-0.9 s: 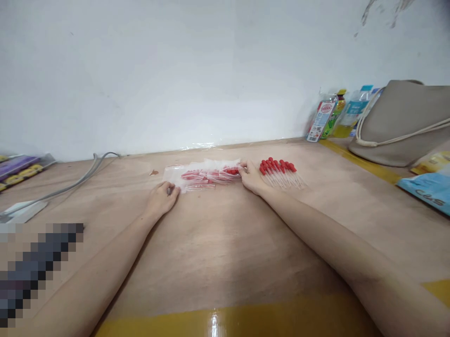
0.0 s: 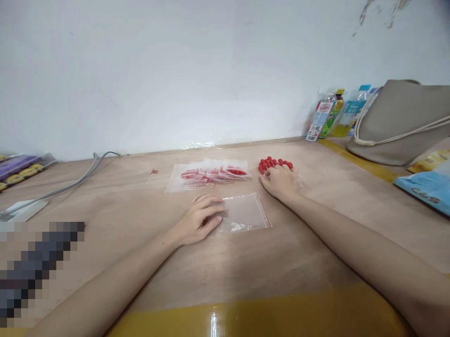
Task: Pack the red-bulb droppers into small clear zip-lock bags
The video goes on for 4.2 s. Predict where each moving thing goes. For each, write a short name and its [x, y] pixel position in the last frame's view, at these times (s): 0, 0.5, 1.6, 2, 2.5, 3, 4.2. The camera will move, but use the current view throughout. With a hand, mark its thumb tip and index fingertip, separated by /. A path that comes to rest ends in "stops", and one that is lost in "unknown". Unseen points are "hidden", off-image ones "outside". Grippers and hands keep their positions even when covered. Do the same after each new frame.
red-bulb dropper: hidden [266, 164] [254, 200] [248, 204] [243, 210] [240, 213] [244, 215]
left hand: [220, 218]/[230, 212] [222, 225]/[231, 210] [225, 225]/[231, 202] [225, 224]/[233, 202] [225, 223]/[233, 208] [224, 222]/[232, 204] [222, 222]/[231, 212]
right hand: [262, 176]/[267, 180] [266, 168]/[267, 172] [262, 203]/[257, 198] [256, 208]/[254, 206] [252, 206]/[256, 207] [253, 218]/[259, 213] [268, 169]/[269, 174]

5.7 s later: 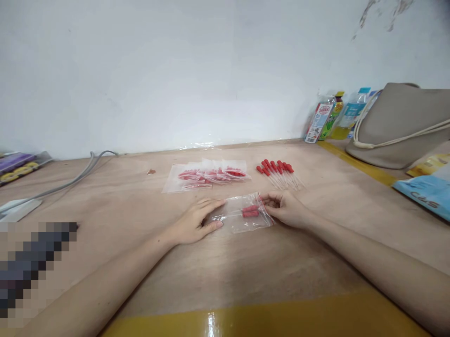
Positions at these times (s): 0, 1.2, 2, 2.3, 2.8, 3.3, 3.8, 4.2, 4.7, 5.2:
red-bulb dropper: hidden [262, 169] [265, 195] [250, 206] [239, 211] stops
red-bulb dropper: hidden hidden hidden hidden hidden hidden [278, 184] [267, 193] [249, 203] [242, 208]
right hand: [257, 209]/[252, 208] [261, 169]/[265, 175] [270, 191]/[278, 187] [259, 206]/[263, 202] [263, 196]/[261, 198] [267, 176]/[269, 179] [273, 180]/[284, 166] [274, 186]/[276, 185] [258, 203]/[255, 199] [259, 206]/[260, 208]

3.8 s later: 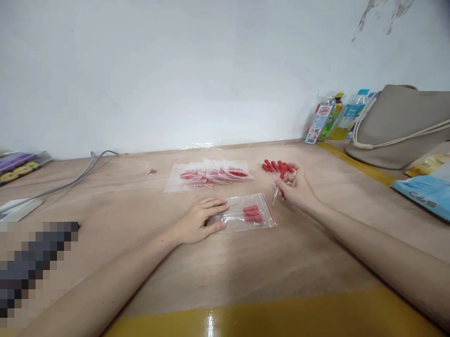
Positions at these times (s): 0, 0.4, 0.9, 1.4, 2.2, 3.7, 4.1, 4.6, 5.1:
clear zip-lock bag: [246, 213] [246, 212] [245, 212] [246, 212] [246, 213] hidden [245, 211] [246, 211] [260, 196]
red-bulb dropper: [279, 183] [269, 192] [250, 202] [243, 208] [241, 208] [241, 208] [241, 208] [241, 208] hidden
red-bulb dropper: hidden hidden hidden hidden [274, 170] [260, 197] [244, 203] [240, 204] hidden
right hand: [274, 179]/[285, 165] [275, 186]/[277, 184] [260, 202]/[256, 199] [260, 206]/[262, 208] [272, 167]/[275, 172] [264, 199]/[268, 196] [253, 200]/[253, 201] [256, 194]/[256, 194] [277, 181]/[274, 181]

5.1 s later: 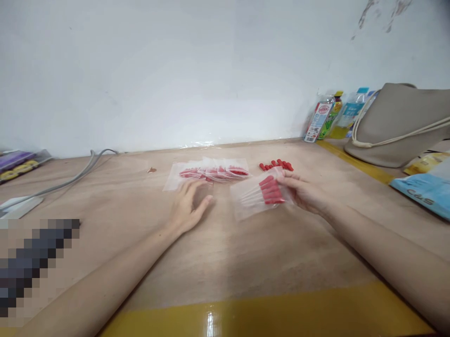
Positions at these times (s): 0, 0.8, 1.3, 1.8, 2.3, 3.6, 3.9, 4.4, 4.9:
clear zip-lock bag: [259, 194] [244, 172] stops
clear zip-lock bag: [175, 177] [175, 178] [157, 160] [244, 217] stops
red-bulb dropper: hidden hidden hidden hidden [271, 184] [256, 212] [253, 212] [247, 216] [246, 217]
left hand: [209, 197]/[207, 183] [177, 184]/[173, 183] [144, 168]/[147, 166] [223, 210]/[225, 197] [230, 232]/[240, 215] [231, 233]/[238, 209] [231, 232]/[240, 211] [231, 230]/[240, 212] [230, 230]/[237, 215]
right hand: [276, 179]/[273, 179] [260, 166]/[256, 179] [278, 168]/[279, 171] [273, 173]/[275, 176] [267, 178]/[276, 165] [265, 212]/[265, 211] [261, 214]/[260, 211] [259, 215]/[254, 215] [262, 213]/[256, 215]

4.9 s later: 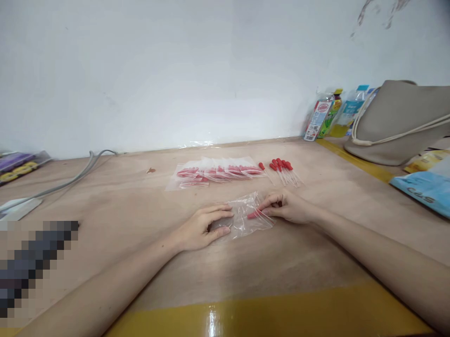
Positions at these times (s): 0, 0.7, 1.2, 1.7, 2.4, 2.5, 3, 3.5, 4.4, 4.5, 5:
red-bulb dropper: hidden hidden hidden hidden [263, 197] [260, 202] [245, 212] stops
right hand: [261, 213]/[255, 214] [256, 211]/[265, 215] [281, 174]/[284, 175] unknown

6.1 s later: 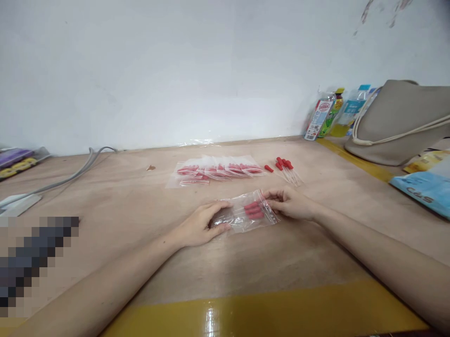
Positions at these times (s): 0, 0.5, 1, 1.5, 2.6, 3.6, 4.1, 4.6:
red-bulb dropper: hidden hidden [283, 179] [278, 184] [247, 205] [242, 209] stops
red-bulb dropper: hidden hidden hidden hidden hidden [284, 165] [278, 183] [260, 195]
left hand: [230, 226]/[236, 206] [230, 226]/[233, 214] [230, 226]/[232, 215] [230, 226]/[231, 216] [230, 226]/[235, 207] [229, 226]/[227, 216] [229, 226]/[229, 216] [229, 225]/[233, 206]
right hand: [262, 203]/[260, 206] [271, 173]/[272, 172] [284, 170]/[290, 161] [277, 181]/[286, 179] [261, 203]/[258, 200] [282, 167]/[284, 159] [271, 185]/[283, 166] [269, 195]/[267, 192]

